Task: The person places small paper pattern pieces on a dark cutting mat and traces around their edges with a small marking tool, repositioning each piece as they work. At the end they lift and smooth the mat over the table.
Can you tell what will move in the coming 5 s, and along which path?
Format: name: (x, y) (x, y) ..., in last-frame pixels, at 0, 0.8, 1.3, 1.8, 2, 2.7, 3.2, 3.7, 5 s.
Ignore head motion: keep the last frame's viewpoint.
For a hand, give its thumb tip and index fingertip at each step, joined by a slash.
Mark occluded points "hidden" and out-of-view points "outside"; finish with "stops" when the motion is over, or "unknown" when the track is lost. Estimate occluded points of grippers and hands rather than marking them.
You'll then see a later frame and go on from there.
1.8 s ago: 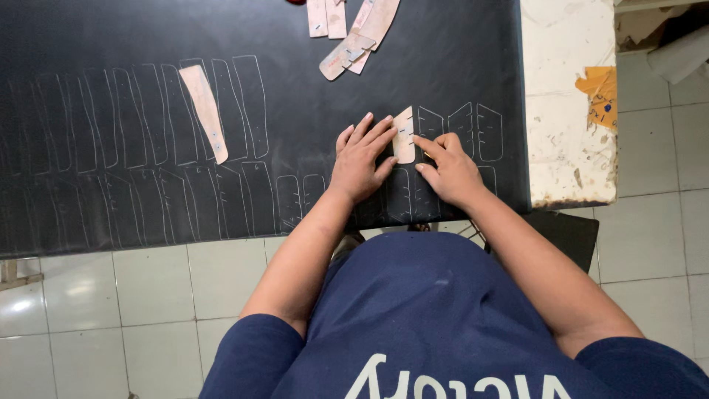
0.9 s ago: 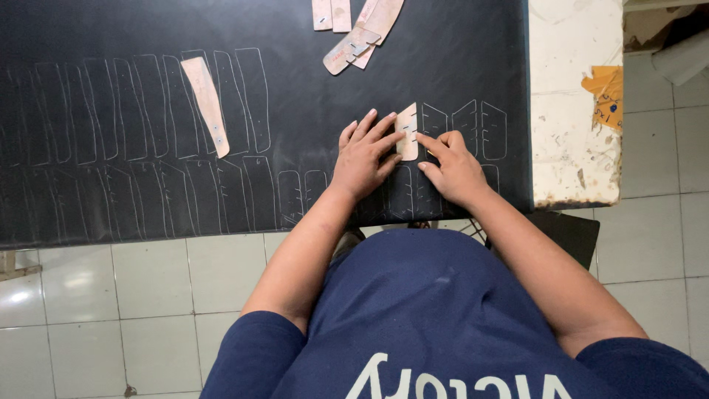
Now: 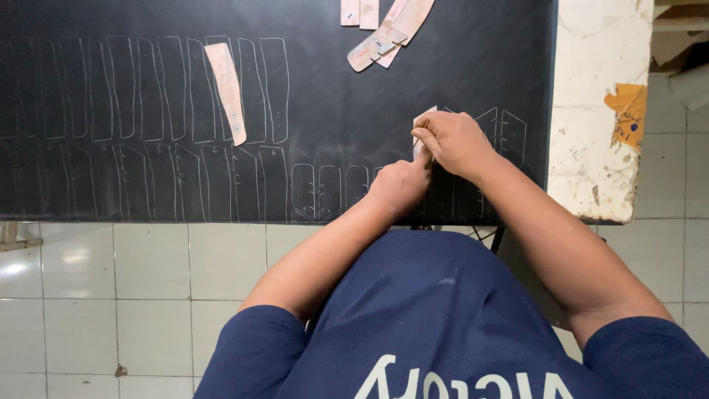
small notched pink pattern piece: (424, 132) (436, 128) (442, 124) (443, 117) (443, 117) (454, 102) (468, 90) (508, 35) (498, 3)
small yellow marking tool: (417, 139) (453, 98) (457, 103) (459, 110) (459, 117) (473, 108) (484, 121) (507, 43) (564, 15)
left hand: (427, 167)/(425, 142) (429, 165)/(438, 146) (427, 148)/(442, 142) (426, 139)/(441, 134) (424, 141)/(435, 127) (441, 120)/(445, 117) (450, 110)/(455, 109) (478, 83)/(483, 74) (457, 15)/outside
right hand: (415, 131)/(417, 132) (458, 89)/(460, 91) (463, 98)/(463, 96) (468, 108)/(465, 106) (469, 115)/(469, 113) (485, 108)/(483, 108) (486, 122)/(487, 118) (523, 41)/(518, 43) (556, 23)/(532, 23)

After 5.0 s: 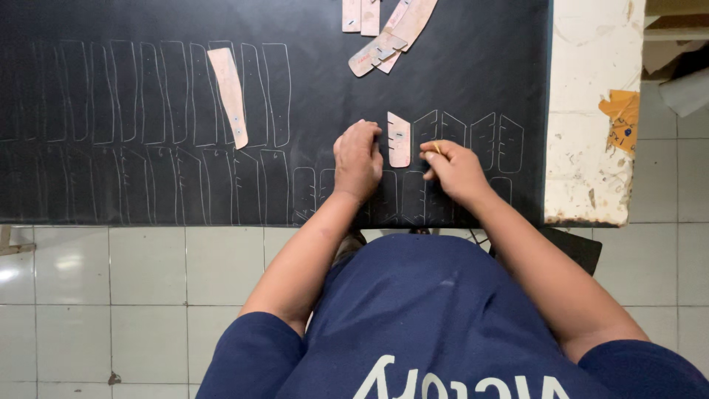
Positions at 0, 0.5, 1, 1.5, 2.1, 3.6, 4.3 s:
small yellow marking tool: (436, 147) (414, 164) hidden hidden hidden (391, 126) (418, 138)
left hand: (377, 145)/(380, 125) (381, 164)/(383, 139) (379, 165)/(382, 141) (379, 166)/(384, 145) (400, 180)/(390, 153) (402, 183)/(400, 176) (391, 170)/(398, 165)
right hand: (430, 154)/(422, 148) (410, 180)/(403, 153) (406, 182)/(401, 154) (407, 186)/(403, 155) (391, 139)/(392, 135) (391, 126)/(394, 124) (421, 133)/(422, 132)

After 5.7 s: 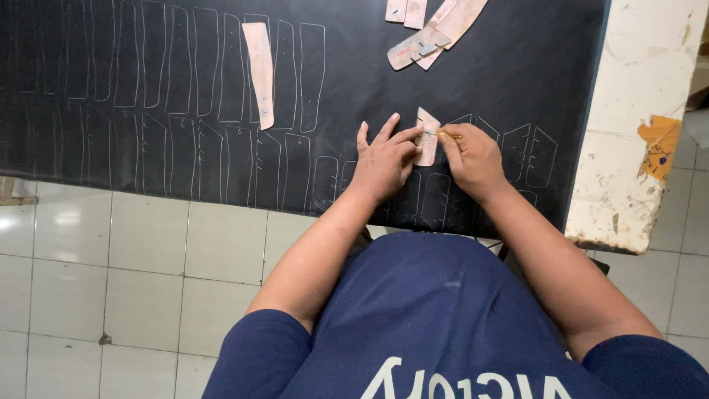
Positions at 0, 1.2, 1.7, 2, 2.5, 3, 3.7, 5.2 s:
small notched pink pattern piece: (428, 137) (397, 121) (397, 125) (399, 125) (398, 125) (400, 121) (392, 129) (409, 120)
small yellow marking tool: (442, 133) hidden hidden hidden hidden (420, 136) (385, 117) (421, 106)
left hand: (412, 162)/(416, 157) (384, 143)/(385, 112) (383, 145)/(384, 115) (384, 144)/(386, 114) (383, 143)/(386, 114) (391, 152)/(399, 135) (404, 159)/(392, 128) (395, 144)/(408, 132)
right hand: (442, 135)/(440, 131) (417, 158)/(410, 125) (416, 164)/(408, 128) (416, 165)/(410, 127) (416, 164)/(409, 127) (416, 146)/(412, 126) (380, 112)/(385, 111) (421, 112)/(424, 107)

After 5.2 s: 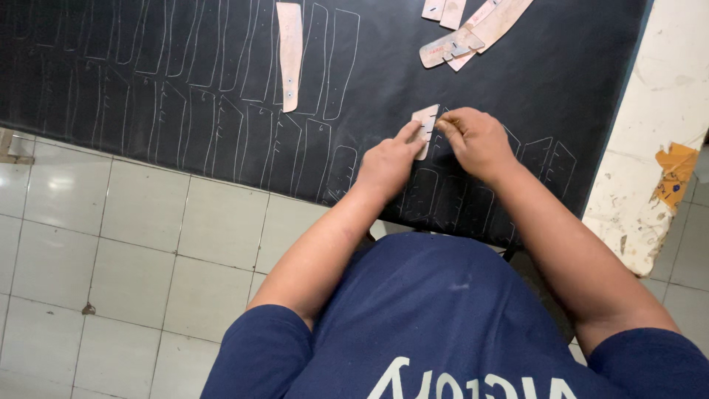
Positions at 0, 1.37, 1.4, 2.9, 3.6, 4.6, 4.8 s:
small notched pink pattern piece: (425, 132) (426, 130) (426, 130) (462, 149) (429, 145) (422, 144) (422, 142)
small yellow marking tool: (440, 120) (420, 159) (417, 159) (501, 155) (446, 158) (441, 167) hidden
left hand: (410, 154)/(423, 144) (408, 143)/(416, 141) (409, 144)/(416, 141) (441, 165)/(450, 141) (429, 183)/(422, 143) (405, 170)/(416, 133) (405, 166)/(414, 131)
right hand: (439, 125)/(442, 120) (419, 165)/(422, 160) (417, 163)/(420, 159) (492, 162)/(477, 160) (440, 167)/(436, 147) (432, 178)/(434, 149) (431, 179)/(433, 146)

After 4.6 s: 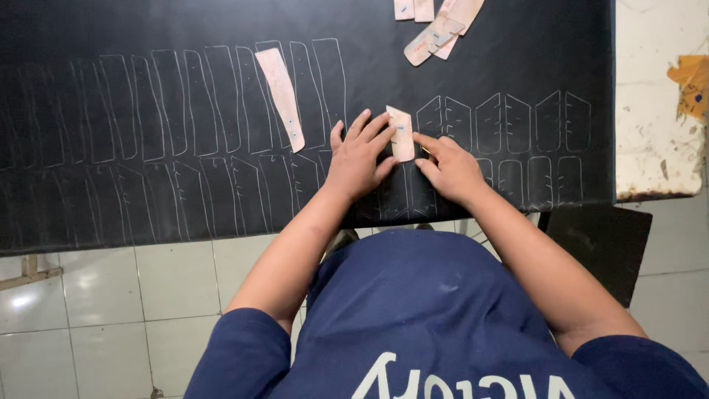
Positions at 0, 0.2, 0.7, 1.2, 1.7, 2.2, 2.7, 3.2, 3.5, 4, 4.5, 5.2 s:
small notched pink pattern piece: (402, 135) (401, 134) (398, 132) (398, 131) (398, 131) (398, 132) (395, 131) (393, 132) (392, 129) stops
small yellow marking tool: (425, 151) hidden hidden hidden hidden hidden hidden hidden (419, 143) (386, 150) (384, 137) (384, 114)
left hand: (393, 163)/(393, 127) (393, 159)/(391, 126) (389, 155)/(388, 123) (390, 154)/(387, 122) (389, 153)/(387, 122) (391, 155)/(387, 124) (388, 155)/(386, 127) (385, 157)/(390, 144) (389, 158)/(392, 146) (412, 168)/(402, 153) (410, 165)/(394, 137) (405, 163)/(401, 149)
right hand: (420, 164)/(414, 136) (419, 165)/(412, 134) (418, 165)/(409, 134) (417, 165)/(410, 134) (418, 165)/(409, 135) (418, 165)/(410, 135) (415, 165)/(406, 135) (414, 164)/(404, 134) (410, 152)/(406, 132) (385, 142)/(387, 141) (386, 131)/(388, 132) (384, 108)/(385, 107)

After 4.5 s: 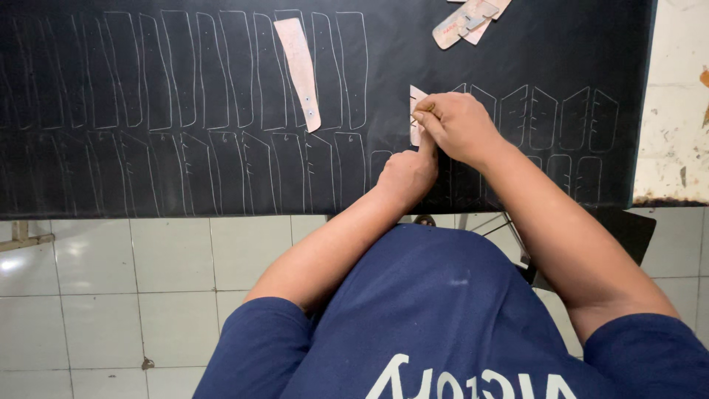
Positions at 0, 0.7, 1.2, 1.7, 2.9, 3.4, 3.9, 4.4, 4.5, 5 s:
small notched pink pattern piece: (418, 112) (420, 110) (422, 110) (423, 113) (422, 118) (421, 117) (401, 117) (389, 118) stops
small yellow marking tool: (414, 120) (418, 95) (417, 82) (440, 97) (436, 116) (437, 107) (426, 125) (416, 141) stops
left hand: (431, 156)/(420, 123) (429, 152)/(427, 137) (421, 143)/(426, 140) (413, 139)/(420, 137) (408, 140)/(409, 138) (407, 141)/(409, 137) (388, 131)/(390, 110) (378, 137)/(377, 116) stops
right hand: (417, 114)/(418, 116) (419, 89)/(420, 88) (416, 77)/(419, 75) (442, 98)/(445, 95) (440, 121)/(439, 120) (443, 110)/(440, 112) (437, 128)/(425, 125) (413, 153)/(404, 128) stops

